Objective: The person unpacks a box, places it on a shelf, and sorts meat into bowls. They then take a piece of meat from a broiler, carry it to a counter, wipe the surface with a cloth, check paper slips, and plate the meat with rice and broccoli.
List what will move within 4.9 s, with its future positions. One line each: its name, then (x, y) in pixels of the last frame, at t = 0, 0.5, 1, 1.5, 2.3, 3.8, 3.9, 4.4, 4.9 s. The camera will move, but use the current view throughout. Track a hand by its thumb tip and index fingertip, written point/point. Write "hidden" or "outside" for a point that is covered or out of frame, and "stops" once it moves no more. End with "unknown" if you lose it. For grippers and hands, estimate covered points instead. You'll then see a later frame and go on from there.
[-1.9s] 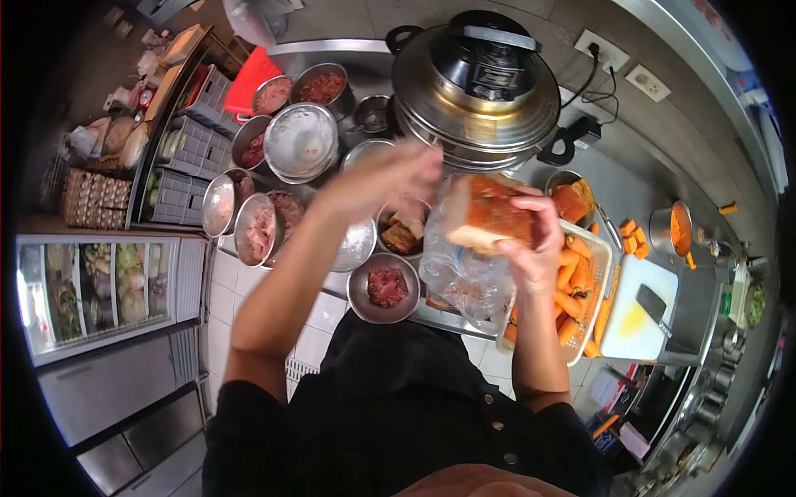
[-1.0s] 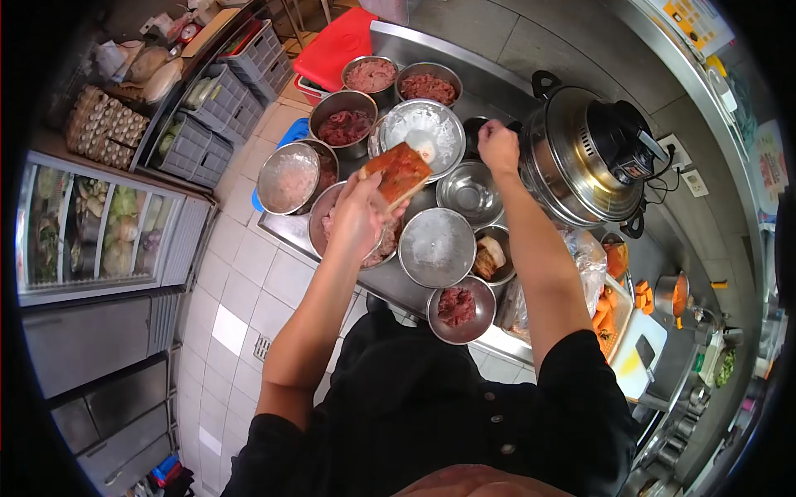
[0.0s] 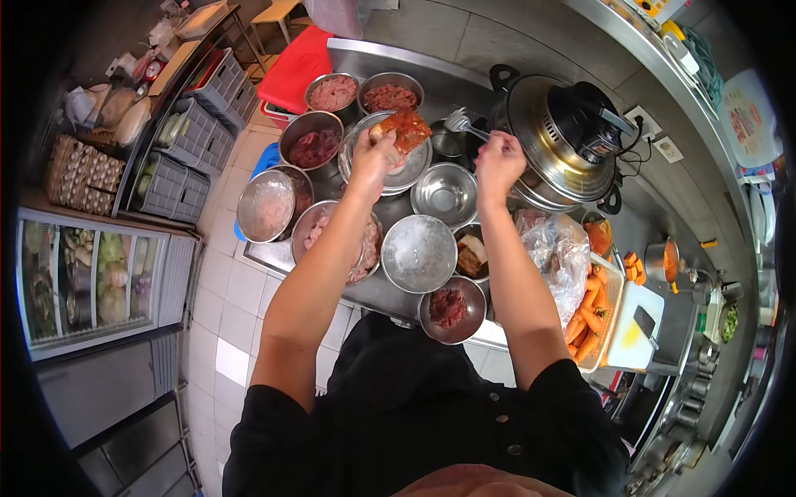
slab of red-glazed pork belly: (403, 130) (387, 156) (346, 184) (284, 224) (266, 376) outside outside outside (287, 478)
left hand: (391, 129)/(389, 123) (362, 158)/(361, 151) (322, 188)/(324, 180) (262, 234)/(269, 221) (259, 387)/(255, 374) outside/(272, 496) outside outside (295, 485)/(292, 473)
right hand: (495, 132)/(491, 132) (387, 182)/(392, 169) (346, 216)/(354, 210) (292, 259)/(292, 255) (289, 390)/(287, 389) outside outside outside outside

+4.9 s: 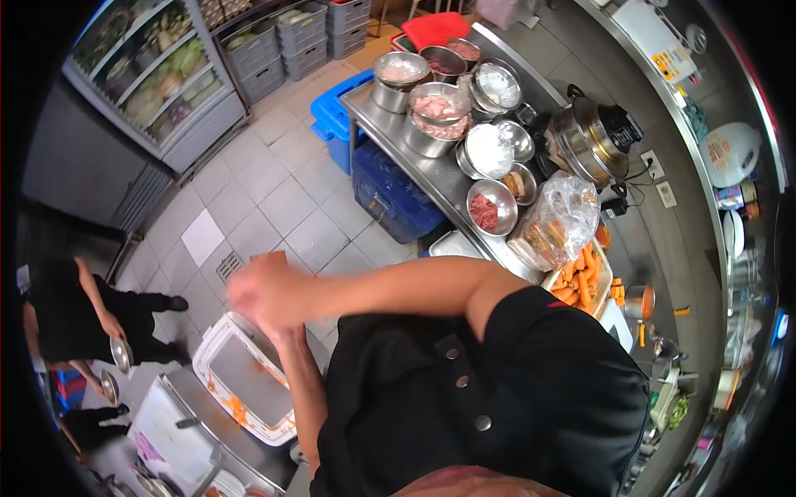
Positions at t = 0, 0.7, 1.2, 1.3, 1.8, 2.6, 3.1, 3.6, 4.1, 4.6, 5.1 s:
slab of red-glazed pork belly: (273, 247) (371, 188) (436, 159) (448, 153) (492, 139) (531, 148) (533, 142) (365, 86) (238, 108) (131, 131) (86, 190)
steel bowl of sliced red meat: (490, 209) (490, 209) (490, 209) (490, 209) (490, 209) (490, 209) (466, 207) (260, 179) (152, 202) (117, 228) (83, 262)
small steel bowl: (514, 140) (509, 137) (519, 138) (523, 136) (518, 138) (529, 152) (536, 147) (374, 89) (249, 107) (139, 131) (92, 187)
left hand: (255, 287)/(262, 271) (355, 185)/(358, 179) (419, 147)/(419, 145) (432, 139)/(432, 139) (479, 122)/(477, 124) (513, 132)/(505, 122) (443, 196)/(439, 197) (252, 203)/(249, 206) (151, 222)/(151, 228) (117, 238)/(119, 242) (86, 268)/(87, 272)
right hand: (253, 300)/(254, 295) (531, 147)/(532, 150) (541, 135)/(544, 136) (543, 128)/(546, 129) (541, 132)/(542, 133) (552, 158)/(550, 159) (555, 155)/(555, 152) (389, 88)/(386, 82) (252, 101)/(253, 101) (139, 120)/(139, 119) (88, 178)/(88, 177)

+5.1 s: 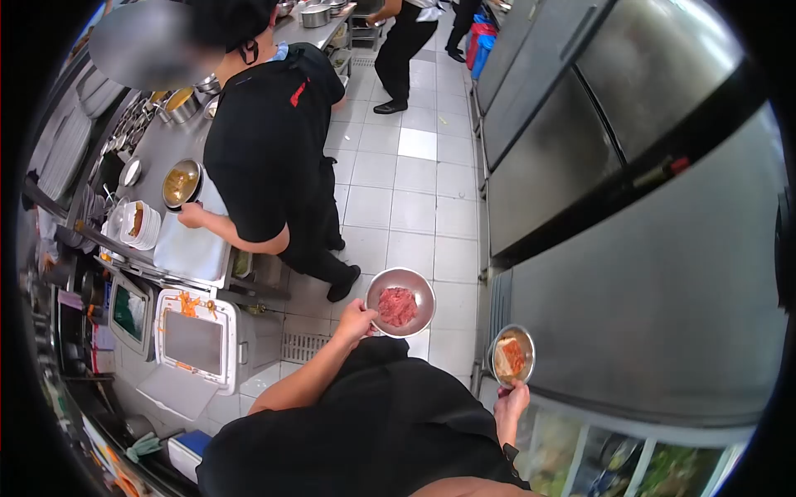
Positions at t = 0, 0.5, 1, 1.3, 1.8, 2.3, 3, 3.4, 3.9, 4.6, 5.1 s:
slab of red-glazed pork belly: (510, 357) (530, 238) (468, 108) (436, 84) (379, 51) hidden hidden hidden hidden hidden hidden
steel bowl of sliced red meat: (399, 302) (442, 163) (403, 96) (380, 69) (346, 33) outside outside (303, 6) (301, 10) (295, 15) (292, 18)
small steel bowl: (512, 357) (534, 231) (469, 99) (436, 76) (378, 43) (338, 43) (291, 46) hidden hidden hidden hidden
left hand: (376, 308)/(370, 307) (421, 178)/(415, 179) (394, 110)/(390, 113) (373, 83)/(369, 86) (342, 43)/(341, 46) (332, 7)/(330, 9) (311, 1)/(308, 3) (302, 10)/(300, 12) (301, 14)/(299, 15) (296, 19)/(294, 20) (293, 22)/(291, 24)
right hand: (518, 376)/(518, 377) (544, 238)/(544, 237) (483, 96)/(483, 96) (446, 68)/(446, 69) (388, 35)/(388, 35) (343, 16)/(340, 19) (312, 27)/(307, 30) (313, 10)/(313, 11) (311, 13)/(311, 13) (299, 15)/(294, 16) (298, 20)/(292, 21)

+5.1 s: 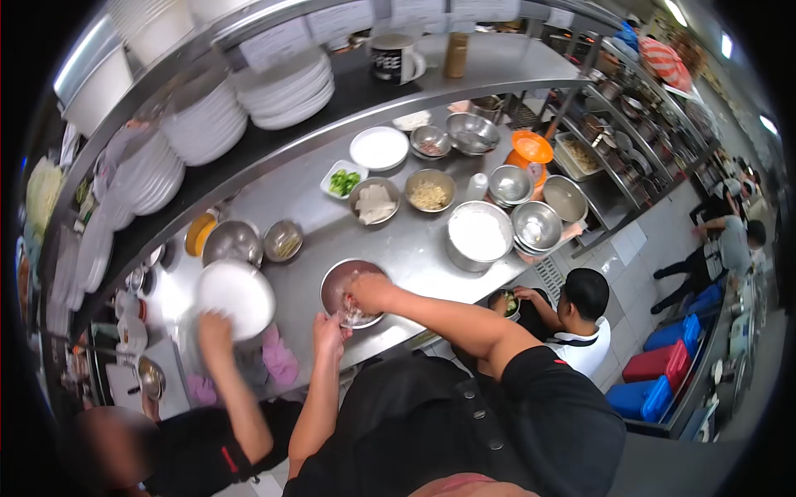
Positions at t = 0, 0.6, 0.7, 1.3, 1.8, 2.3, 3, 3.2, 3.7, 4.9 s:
steel bowl of sliced red meat: (353, 293) (361, 295) (364, 296) (344, 302) (330, 303) (333, 296) (284, 195) (275, 189) stops
large pink cloth: (279, 357) (279, 357) (279, 357) (279, 357) (279, 357) (279, 357) (279, 357) (279, 357) (279, 357) (301, 338)
left hand: (340, 310)/(335, 310) (342, 311)/(335, 312) (342, 312)/(335, 312) (322, 322)/(317, 324) (315, 324)/(312, 322) (316, 317)/(315, 315) (274, 195)/(278, 196) (278, 203)/(278, 202) (253, 351)/(240, 345) (312, 336)/(293, 327)
right hand: (364, 302)/(357, 289) (361, 307)/(350, 289) (361, 303)/(350, 283) (337, 305)/(333, 303) (327, 304)/(323, 296) (337, 286)/(336, 282) (469, 296)/(469, 300) (467, 292)/(467, 296) (427, 274)/(428, 279) (520, 208)/(518, 210)

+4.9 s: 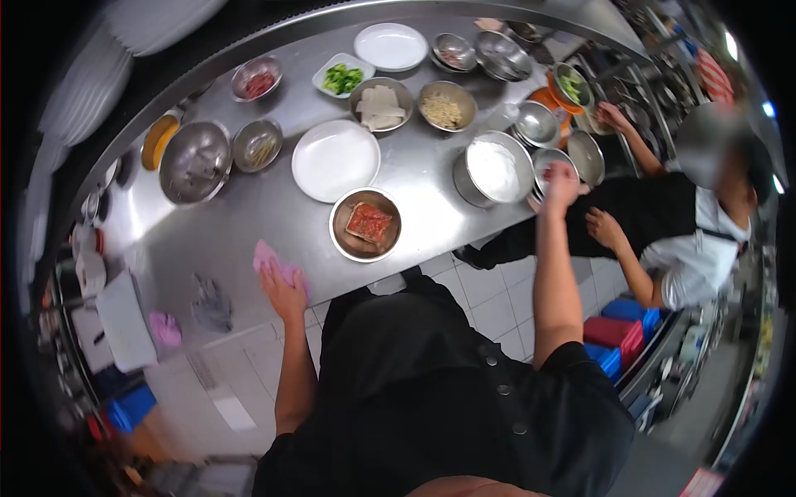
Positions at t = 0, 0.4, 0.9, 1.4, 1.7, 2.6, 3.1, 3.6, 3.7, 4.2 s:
slab of red-glazed pork belly: (368, 222) (368, 222) (324, 214) (295, 100) stops
small steel bowl: (366, 225) (366, 225) (323, 210) (293, 101) stops
large pink cloth: (275, 266) (278, 275) (278, 275) (278, 275) (278, 275) (199, 325) (150, 211) (151, 320) (161, 339) (214, 328)
gray cloth: (210, 304) (210, 304) (210, 304) (210, 304) (210, 304) (194, 320) hidden hidden hidden (210, 325)
small purple-pink cloth: (164, 328) (164, 328) (164, 328) (164, 328) (164, 328) (164, 328) (160, 322) (120, 327) (125, 320) (145, 314)
left hand: (290, 267)/(267, 257) (335, 271)/(322, 269) (314, 233)/(308, 231) (288, 118)/(289, 117) (306, 217)/(293, 210) (203, 402)/(197, 397) (160, 328)/(148, 318) (119, 333)/(113, 326) (122, 330)/(116, 322) (147, 331)/(139, 319)
right hand: (556, 160)/(553, 161) (569, 150)/(569, 155) (575, 215)/(567, 215) (562, 177)/(557, 177) (573, 143)/(574, 142) (196, 344)/(182, 327) (134, 224)/(132, 207) (149, 328)/(137, 320) (162, 351)/(149, 342) (198, 345)/(203, 335)

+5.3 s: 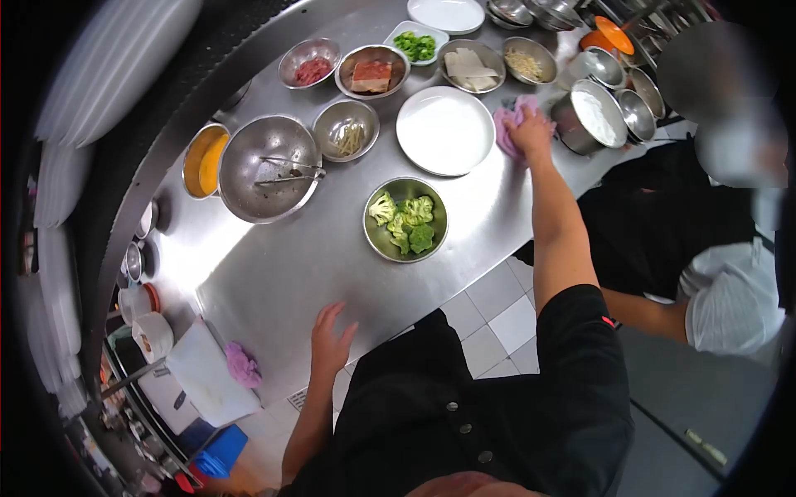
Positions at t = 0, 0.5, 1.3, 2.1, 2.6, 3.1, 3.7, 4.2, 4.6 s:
large pink cloth: (515, 125) (530, 215) (345, 313) stops
gray cloth: hidden (532, 189) hidden (364, 279) (364, 279) (364, 279) (364, 279) (364, 279) hidden
steel bowl of broccoli: (405, 220) (382, 213) (369, 192) stops
left hand: (354, 322)/(342, 301) (361, 229)/(354, 231) (356, 334)/(321, 300) unknown
right hand: (509, 118)/(526, 104) (531, 199)/(544, 189) (344, 332)/(321, 305) unknown

